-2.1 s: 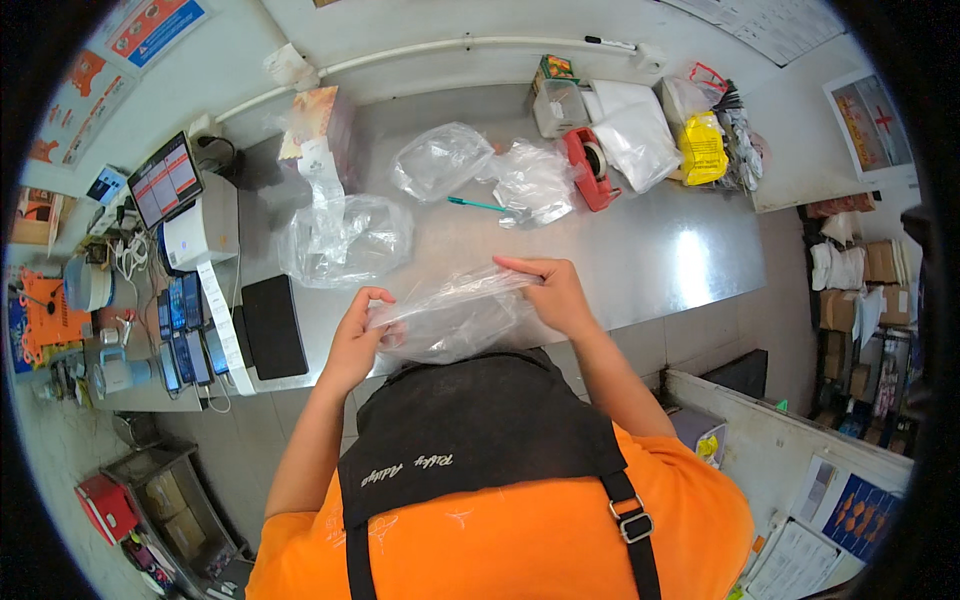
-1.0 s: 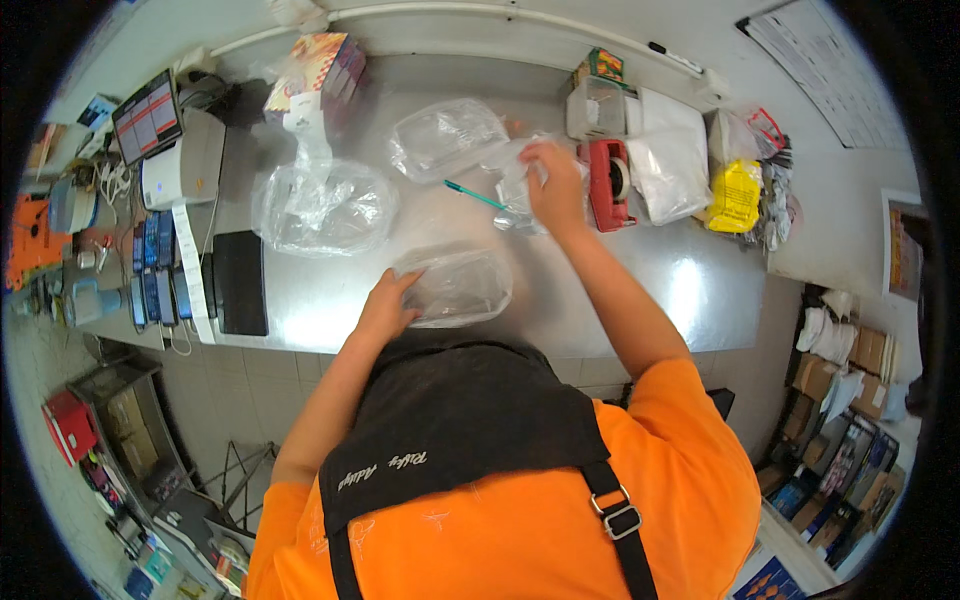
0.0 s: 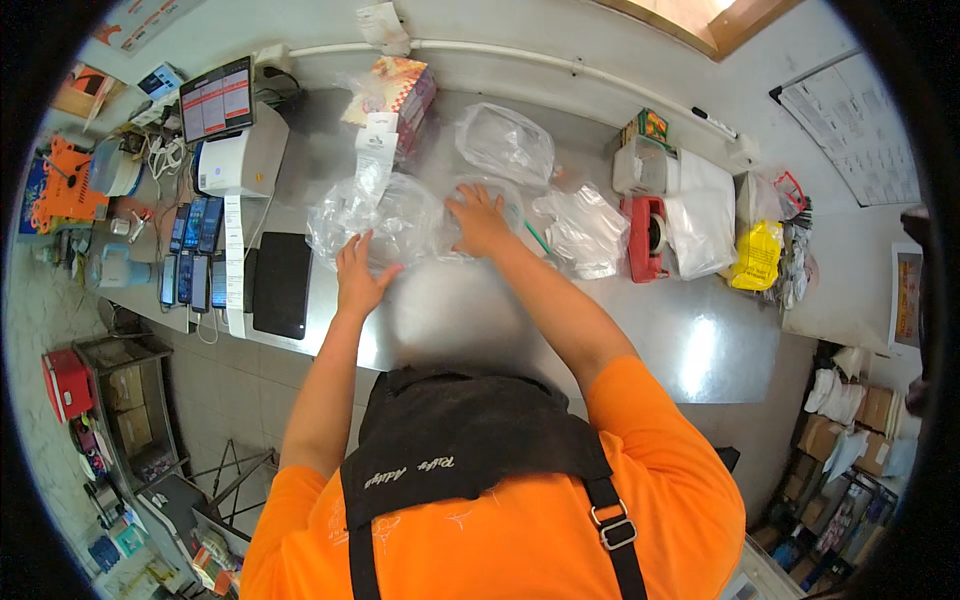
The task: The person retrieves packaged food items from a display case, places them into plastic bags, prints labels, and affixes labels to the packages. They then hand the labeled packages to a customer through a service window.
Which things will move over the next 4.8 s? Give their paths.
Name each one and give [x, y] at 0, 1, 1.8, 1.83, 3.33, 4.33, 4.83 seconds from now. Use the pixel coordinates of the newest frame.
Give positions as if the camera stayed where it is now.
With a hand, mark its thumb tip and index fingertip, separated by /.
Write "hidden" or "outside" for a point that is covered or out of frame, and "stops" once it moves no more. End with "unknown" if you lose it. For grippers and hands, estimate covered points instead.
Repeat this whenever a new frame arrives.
small clear plastic bag: [485, 214] [479, 239] stops
long white label strip: [234, 265] [234, 265] [234, 265] [240, 262] [245, 261] [256, 259] [260, 261]
left hand: [394, 268]/[372, 232] [132, 476]/[128, 460] [224, 202]/[220, 191] [229, 201]/[226, 192] [240, 277]/[243, 263] [259, 221]/[267, 206] [264, 221]/[270, 204]
right hand: [457, 251]/[449, 206] [456, 332]/[456, 313] [464, 337]/[466, 311] [464, 337]/[466, 311] [429, 333]/[429, 314] [253, 214]/[258, 200] [257, 212]/[261, 206]

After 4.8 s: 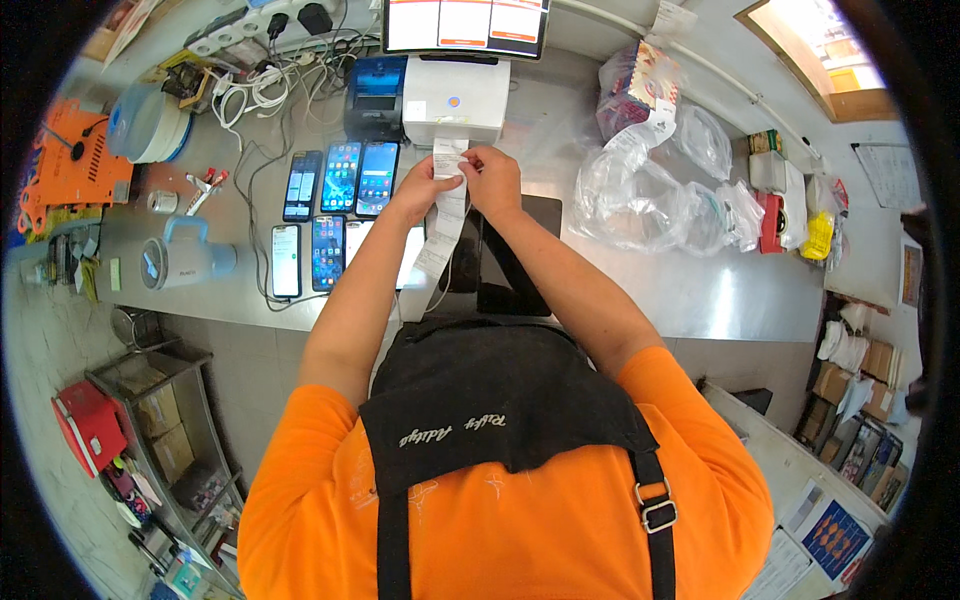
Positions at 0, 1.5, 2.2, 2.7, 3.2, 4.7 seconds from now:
long white label strip: [446, 228] [450, 170] [446, 285] [456, 334] [449, 318] [422, 291]
left hand: [462, 178]/[461, 158] [453, 218]/[442, 190] [433, 357]/[422, 345] [470, 426]/[456, 419] [429, 467]/[422, 468] [391, 472]/[382, 468]
right hand: [463, 165]/[466, 159] [425, 245]/[443, 213] [484, 280]/[488, 276] [453, 303]/[469, 288] [452, 283]/[468, 271] [465, 26]/outside

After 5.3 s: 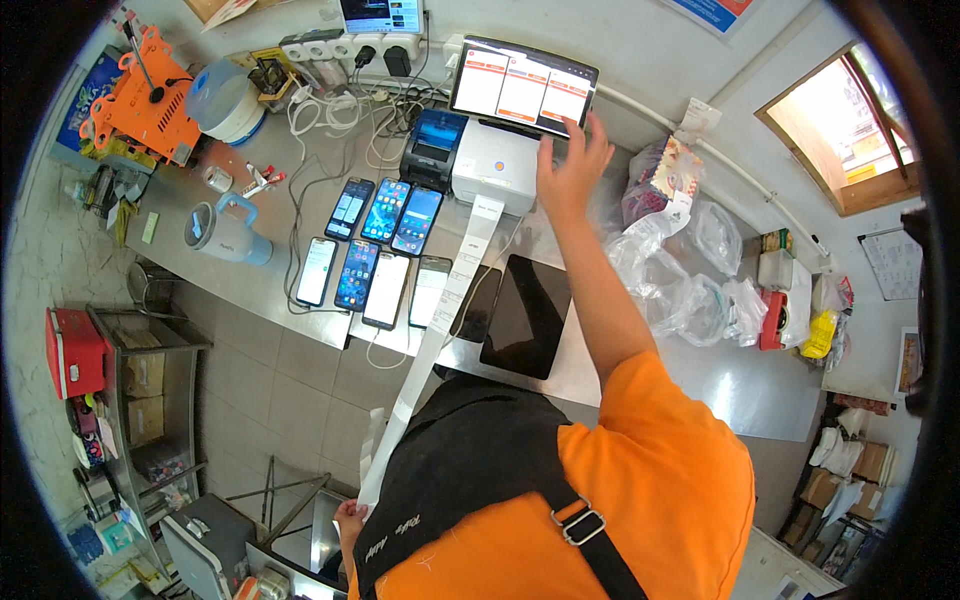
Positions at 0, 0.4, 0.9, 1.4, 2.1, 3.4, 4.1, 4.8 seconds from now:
long white label strip: [437, 333] [435, 337] [434, 344] [445, 323] [445, 323] [463, 280] stops
small white label sticker: hidden hidden hidden [351, 479] [367, 255] hidden hidden hidden
left hand: [364, 505]/[357, 499] [367, 503]/[360, 497] [364, 503]/[357, 497] [365, 469]/[354, 451] [405, 222]/[405, 200] [464, 283]/[457, 261] [466, 312]/[458, 282] [439, 273]/[425, 243]
right hand: [544, 144]/[562, 122] [530, 286]/[537, 270] [549, 326]/[553, 310] [573, 342]/[578, 327] [581, 337]/[592, 324] stops

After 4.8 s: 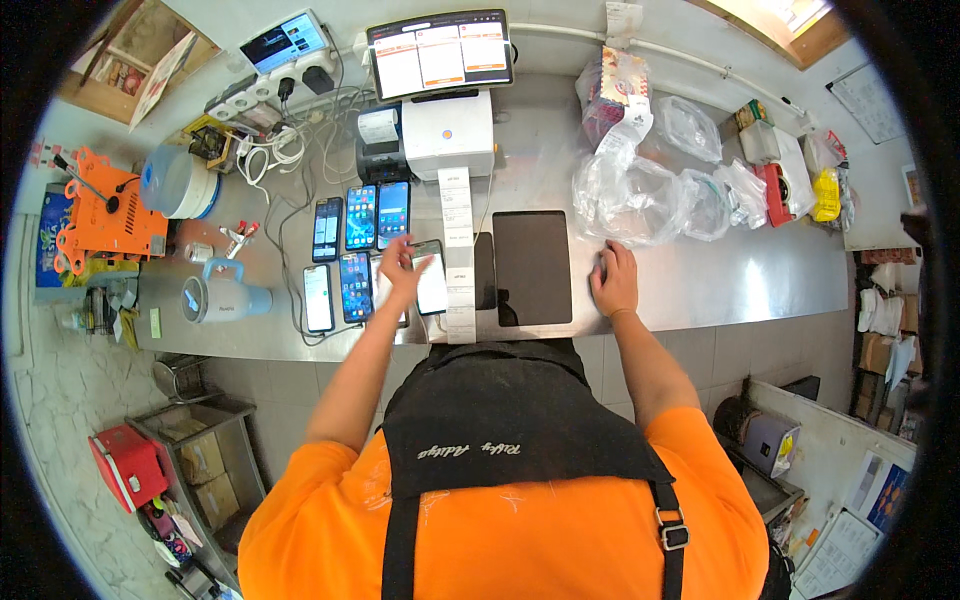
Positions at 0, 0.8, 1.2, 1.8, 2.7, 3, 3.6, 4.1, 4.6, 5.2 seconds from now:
small white label sticker: hidden [348, 190] [351, 188] [320, 201] [536, 322] [549, 315] [577, 299] [488, 158] [539, 230] [589, 250]
small white paper slip: [378, 126] [379, 155] [383, 153] [361, 162] [653, 316] [663, 396] [628, 315] [582, 218] [535, 140] [535, 140]
left hand: [433, 258]/[409, 235] [367, 168]/[364, 156] [383, 170]/[371, 158] [377, 182]/[364, 165] [595, 348]/[597, 340] [647, 355]/[642, 364] [633, 290]/[637, 296] [529, 138]/[516, 135] [560, 188]/[553, 162] [610, 233]/[602, 204]
right hand: [599, 269]/[603, 255] [596, 272]/[602, 256] [596, 272]/[603, 256] [593, 272]/[600, 255] [644, 310]/[633, 307] [667, 370]/[657, 389] [634, 330]/[658, 276] [715, 173]/[711, 168] [699, 194]/[695, 188] [734, 142]/[733, 147]

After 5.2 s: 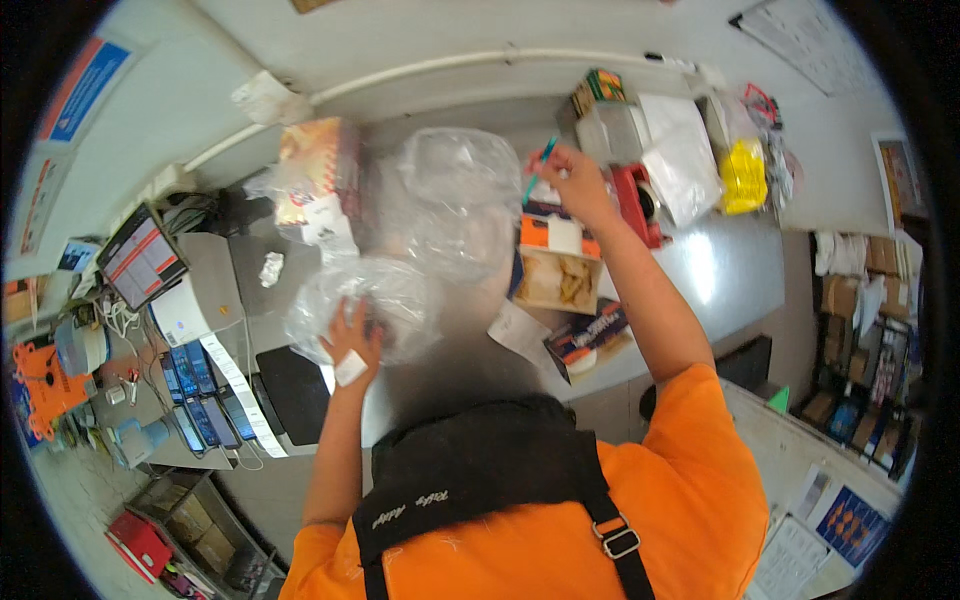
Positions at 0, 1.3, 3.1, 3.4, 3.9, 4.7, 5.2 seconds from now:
large clear plastic bag: [365, 310] [339, 315] stops
small white label sticker: [350, 367] [411, 365] [484, 368] [446, 366] [454, 364] [466, 362] [486, 370]
teal pen: [538, 169] [501, 346] [468, 290] stops
printed order receipt: [522, 334] [462, 333] [448, 321] stops
blue and orange food box: [591, 340] [591, 340] [560, 354] [555, 365] [554, 365] [548, 348] [543, 367]
left hand: [376, 334]/[364, 303] [464, 367]/[449, 306] [535, 339]/[520, 305] [486, 338]/[505, 318] [513, 328]/[543, 330] [506, 341]/[504, 317] [512, 373]/[536, 336]
right hand: [537, 165]/[541, 169] [474, 349]/[471, 343] [574, 339]/[598, 323] [592, 353]/[595, 331] [586, 368]/[583, 352] [537, 361]/[530, 333] [539, 374]/[526, 349]

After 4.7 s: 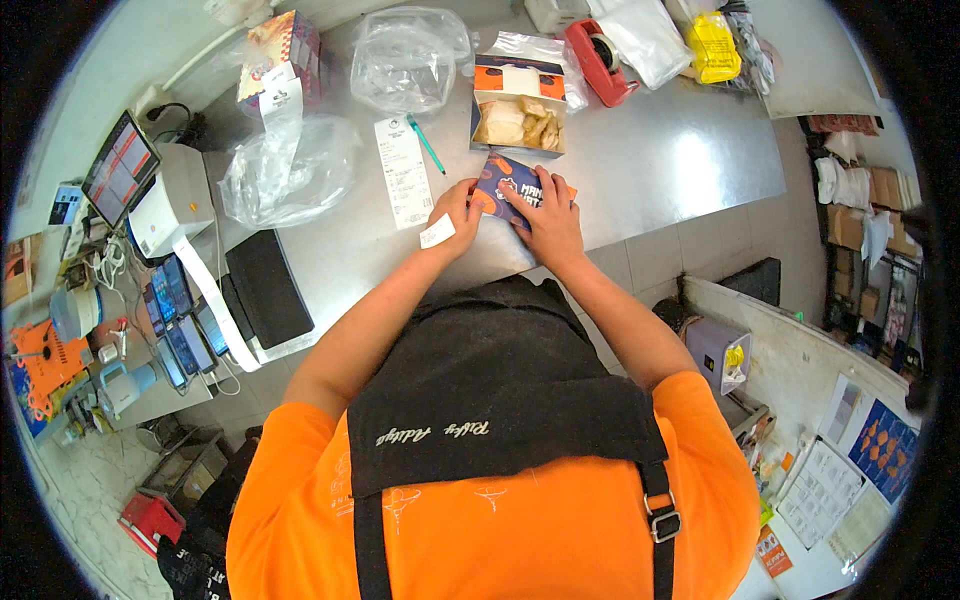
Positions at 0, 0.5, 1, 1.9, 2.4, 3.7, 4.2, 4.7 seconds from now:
small white label sticker: [437, 231] [458, 233] [479, 204] [454, 267] [464, 266] [464, 154] [421, 157] [444, 181]
blue and orange food box: [519, 192] [514, 210] [517, 203] [511, 186] [504, 188] [512, 225] stops
blue and orange food box: [519, 108] [519, 108] [519, 108] [519, 108] [519, 108] [521, 135] [519, 128] [514, 142]
left hand: [477, 203]/[473, 180] [487, 237]/[506, 188] [482, 231]/[516, 176] [489, 251]/[496, 228] [491, 246]/[501, 218] [486, 112]/[441, 78] [452, 126]/[456, 89] [488, 180]/[491, 140]
right hand: [515, 225]/[499, 185] [519, 240]/[498, 205] [517, 238]/[503, 208] [509, 223]/[499, 178] [511, 220]/[501, 176] [534, 104]/[560, 58] [574, 109]/[549, 70] [533, 174]/[513, 142]

